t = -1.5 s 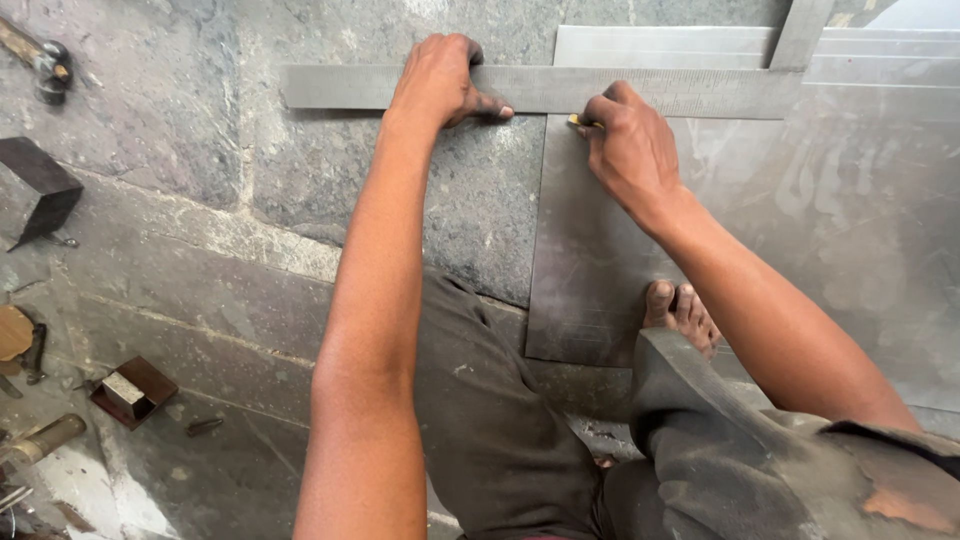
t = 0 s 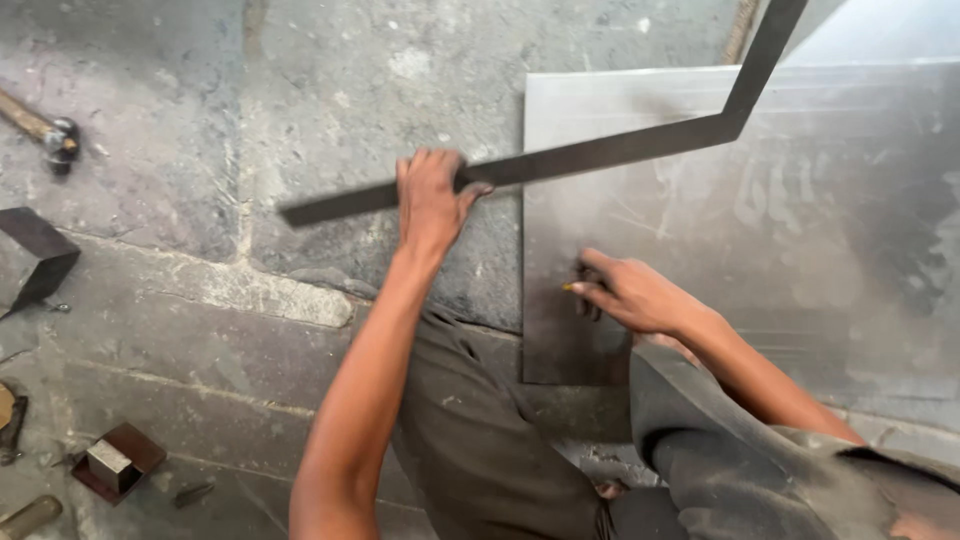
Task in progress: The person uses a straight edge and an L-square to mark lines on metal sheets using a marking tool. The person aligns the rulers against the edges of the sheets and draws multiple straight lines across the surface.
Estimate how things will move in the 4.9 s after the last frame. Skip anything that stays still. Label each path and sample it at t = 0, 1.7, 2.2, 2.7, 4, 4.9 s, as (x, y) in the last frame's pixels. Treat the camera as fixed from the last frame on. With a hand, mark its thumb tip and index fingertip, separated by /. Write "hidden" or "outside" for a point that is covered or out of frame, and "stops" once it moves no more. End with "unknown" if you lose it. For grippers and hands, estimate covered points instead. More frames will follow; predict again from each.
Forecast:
steel L-square: (555, 162) (554, 212) (553, 202) (661, 210) (627, 196) (624, 202)
small yellow marking tool: (573, 288) hidden hidden hidden (804, 261) (759, 252)
large scribed metal sheet: (795, 233) (796, 228) (755, 200) (636, 115) (603, 118) (603, 118)
left hand: (489, 190)/(464, 169) (440, 328)/(395, 300) (421, 359)/(400, 330) (497, 283)/(453, 241) (477, 188)/(467, 144) (476, 195)/(465, 151)
right hand: (577, 289)/(576, 271) (786, 340)/(828, 331) (914, 341)/outside (781, 278)/(814, 274) (788, 259)/(799, 249) (757, 269)/(762, 273)

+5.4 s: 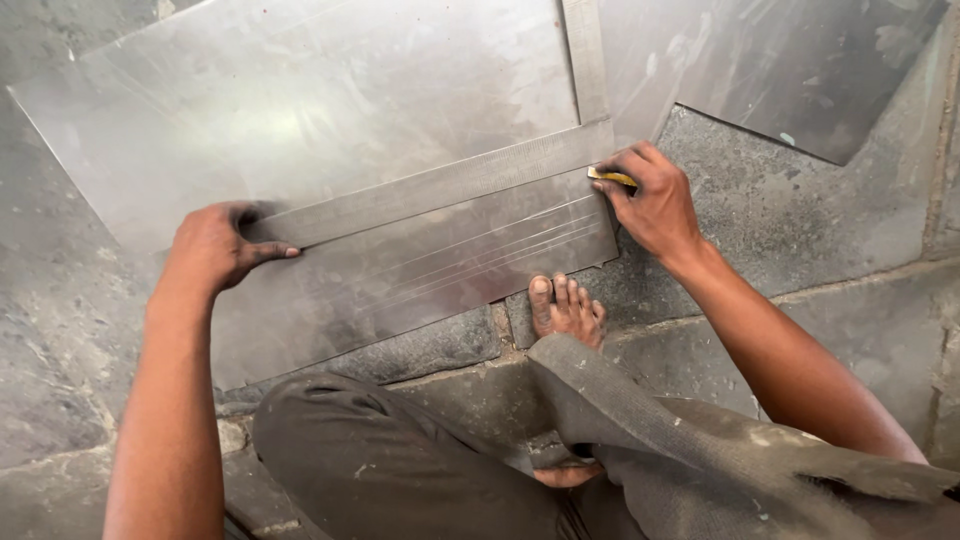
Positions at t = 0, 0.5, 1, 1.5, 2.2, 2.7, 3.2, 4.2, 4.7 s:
small yellow marking tool: (610, 177) (607, 174) (598, 186) (613, 197) (593, 174) (602, 207) (598, 175) (598, 177) (598, 207)
right hand: (595, 183)/(600, 169) (592, 181)/(597, 167) (589, 204)/(598, 205) (602, 202)/(605, 192) (586, 176)/(591, 173) (597, 216)/(599, 211) (583, 183)/(588, 171) (582, 182)/(587, 176) (590, 219)/(593, 211)

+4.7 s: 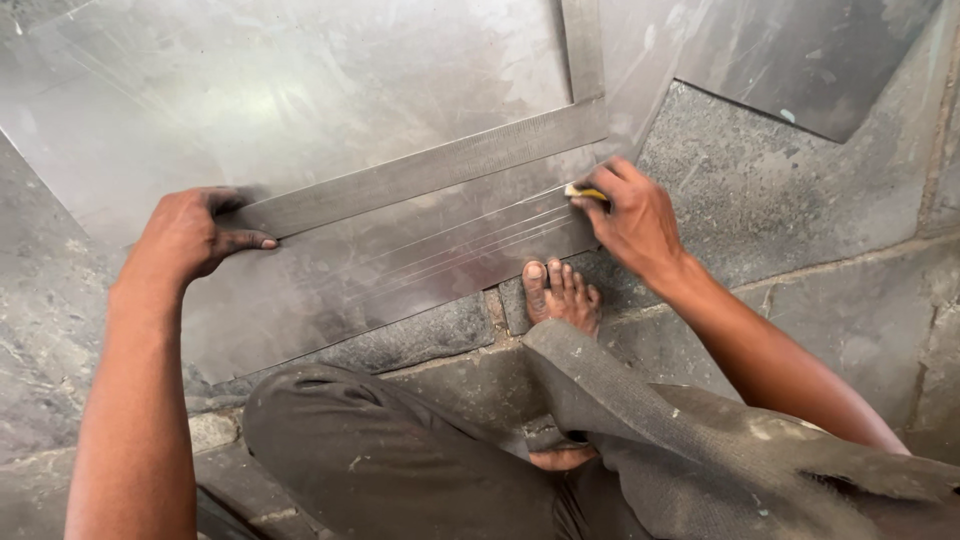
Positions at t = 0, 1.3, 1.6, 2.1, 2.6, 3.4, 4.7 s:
steel L-square: (447, 165) (449, 167) (450, 173) (398, 194) (394, 193) (394, 171) (393, 177)
small yellow marking tool: (586, 193) (573, 167) (567, 179) (559, 197) (551, 214) (430, 201) (413, 213)
left hand: (273, 249)/(244, 199) (279, 253)/(244, 200) (277, 255)/(250, 204) (237, 287)/(193, 250) (233, 289)/(201, 245) (241, 266)/(191, 228) (246, 270)/(189, 231)
right hand: (578, 206)/(581, 198) (559, 173)/(565, 164) (566, 221)/(570, 210) (524, 219)/(535, 216) (553, 225)/(552, 213) (425, 207)/(423, 197) (409, 218)/(406, 209)

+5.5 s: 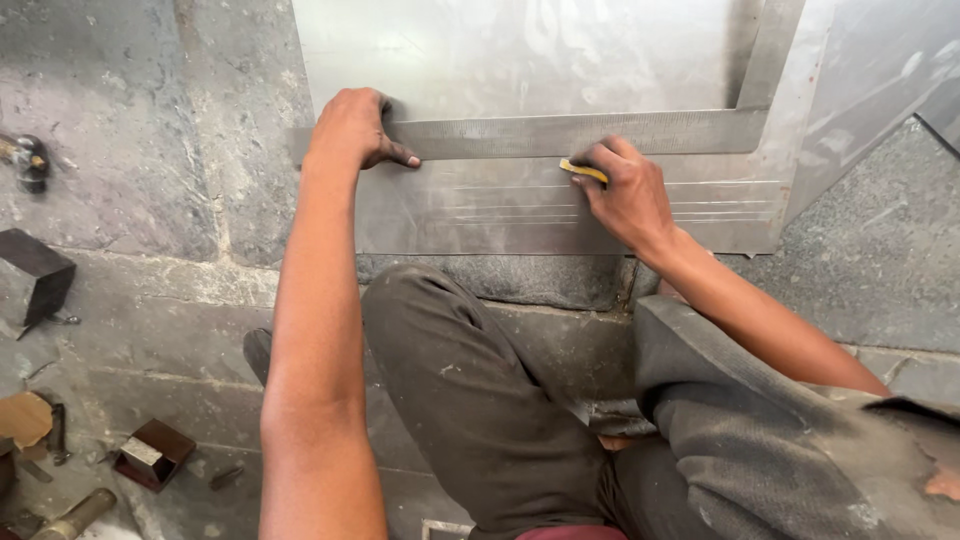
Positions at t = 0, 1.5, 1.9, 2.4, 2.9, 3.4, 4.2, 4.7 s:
small yellow marking tool: (583, 171) (573, 171) (557, 165) (570, 185) (550, 166) (548, 163) (568, 199) (555, 165)
right hand: (574, 178)/(577, 166) (566, 176)/(567, 163) (569, 166)/(564, 169) (568, 192)/(569, 183) (564, 167)/(561, 167) (563, 165)/(558, 168) (563, 199)/(564, 193) (549, 168)/(553, 159)

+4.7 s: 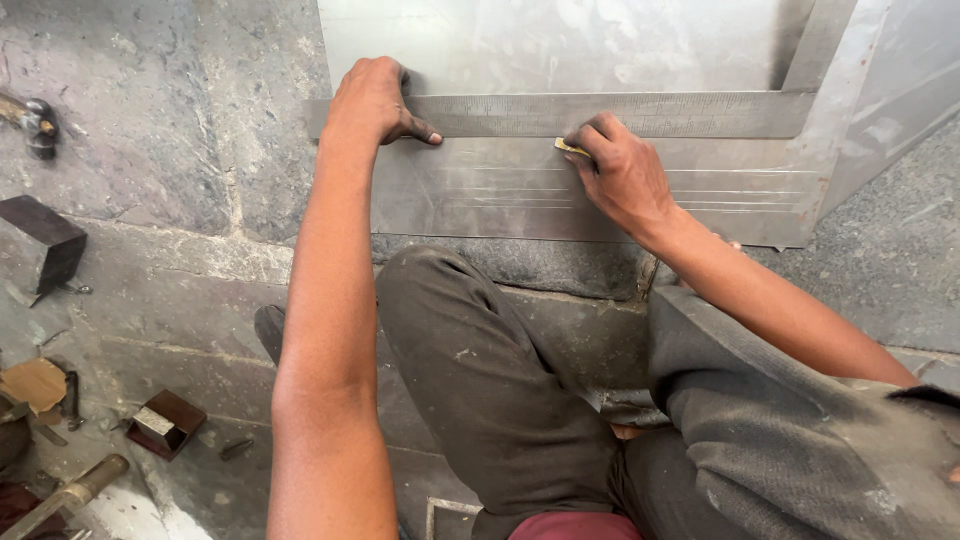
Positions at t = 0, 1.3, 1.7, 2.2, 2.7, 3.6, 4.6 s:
steel L-square: (597, 111) (607, 110) (602, 117) (606, 115) (603, 104) outside (771, 20)
small yellow marking tool: (573, 148) hidden (569, 162) (550, 145) (567, 260) hidden hidden
left hand: (436, 143)/(399, 106) (436, 144)/(402, 90) (438, 147)/(404, 100) (440, 145)/(406, 101) (433, 138)/(400, 95) (788, 111)/(730, 64) outside
right hand: (567, 151)/(572, 142) (570, 232)/(576, 218) (561, 167)/(563, 159) (551, 150)/(556, 145) (571, 262)/(574, 245) (754, 207)/(817, 165) (697, 222)/(757, 179)

